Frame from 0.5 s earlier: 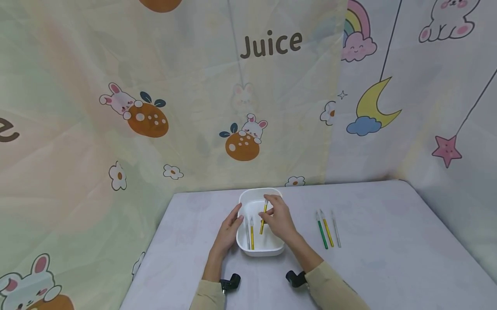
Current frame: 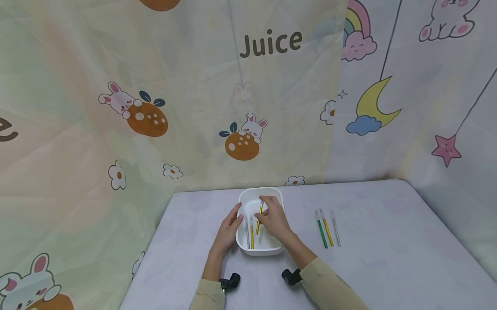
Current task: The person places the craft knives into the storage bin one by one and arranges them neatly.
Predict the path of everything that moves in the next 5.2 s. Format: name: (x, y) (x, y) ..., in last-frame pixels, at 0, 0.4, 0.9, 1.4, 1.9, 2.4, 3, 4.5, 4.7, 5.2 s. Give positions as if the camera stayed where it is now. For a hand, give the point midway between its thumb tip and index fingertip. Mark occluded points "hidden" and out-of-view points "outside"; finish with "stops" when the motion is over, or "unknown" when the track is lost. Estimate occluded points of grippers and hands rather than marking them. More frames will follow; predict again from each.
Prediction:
gold craft knife: (259, 216) (259, 219) (259, 222) (259, 226) (256, 231) stops
right hand: (259, 206) (257, 209) (257, 213) (257, 218) (255, 222) (252, 226) (252, 225) (280, 204) (285, 204) (294, 202)

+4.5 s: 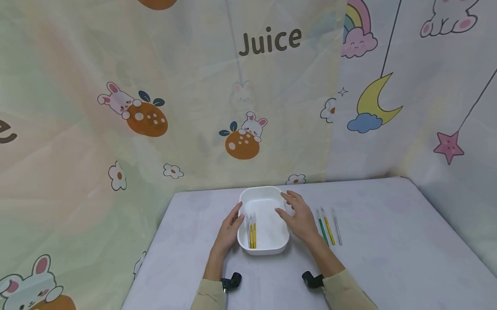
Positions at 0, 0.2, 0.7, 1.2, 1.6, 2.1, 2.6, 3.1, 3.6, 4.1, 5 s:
right hand: (281, 203) (286, 203) (295, 201) (301, 201) (306, 202) (312, 204) (313, 209) (314, 215) (314, 220) stops

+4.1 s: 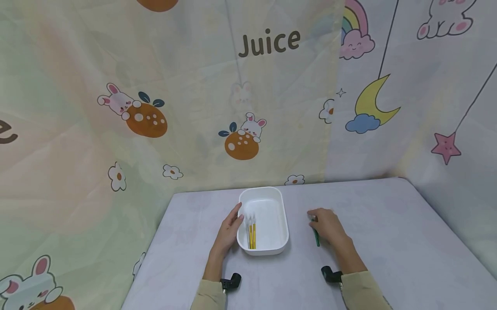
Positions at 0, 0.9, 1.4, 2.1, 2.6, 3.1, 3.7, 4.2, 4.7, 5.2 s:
green craft knife: (315, 228) (314, 226) (311, 221) (303, 212) (297, 207) (287, 204) (275, 204) (266, 205) (261, 208) (259, 213)
right hand: (312, 221) (311, 223) (309, 214) (302, 207) (296, 202) (287, 202) (274, 201) (265, 201) (259, 206) (258, 211)

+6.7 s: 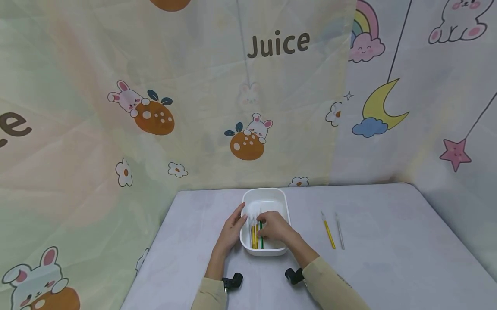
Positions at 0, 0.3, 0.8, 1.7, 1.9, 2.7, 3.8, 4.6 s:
right hand: (257, 229) (257, 232) (258, 233) (256, 219) (257, 215) (273, 207) (297, 204) (310, 204)

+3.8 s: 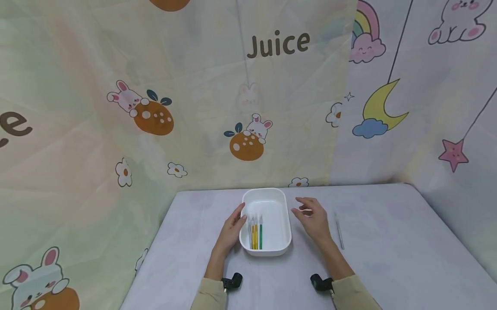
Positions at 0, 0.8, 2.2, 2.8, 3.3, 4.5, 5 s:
right hand: (297, 205) (309, 205) (318, 211) (319, 214) stops

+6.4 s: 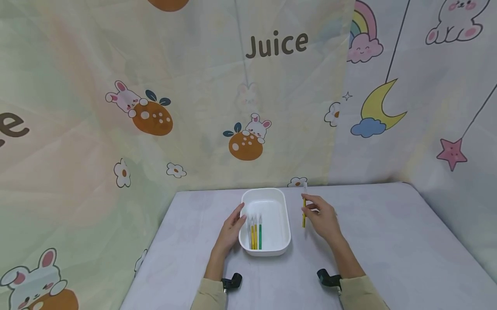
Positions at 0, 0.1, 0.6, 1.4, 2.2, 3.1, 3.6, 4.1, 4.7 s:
gold craft knife: (304, 208) (303, 207) (293, 207) (281, 210) (267, 213) (265, 220) (261, 222) (262, 224) (262, 228)
right hand: (305, 203) (303, 203) (293, 203) (281, 208) (267, 210) (262, 217) (259, 219) (259, 222) (259, 227)

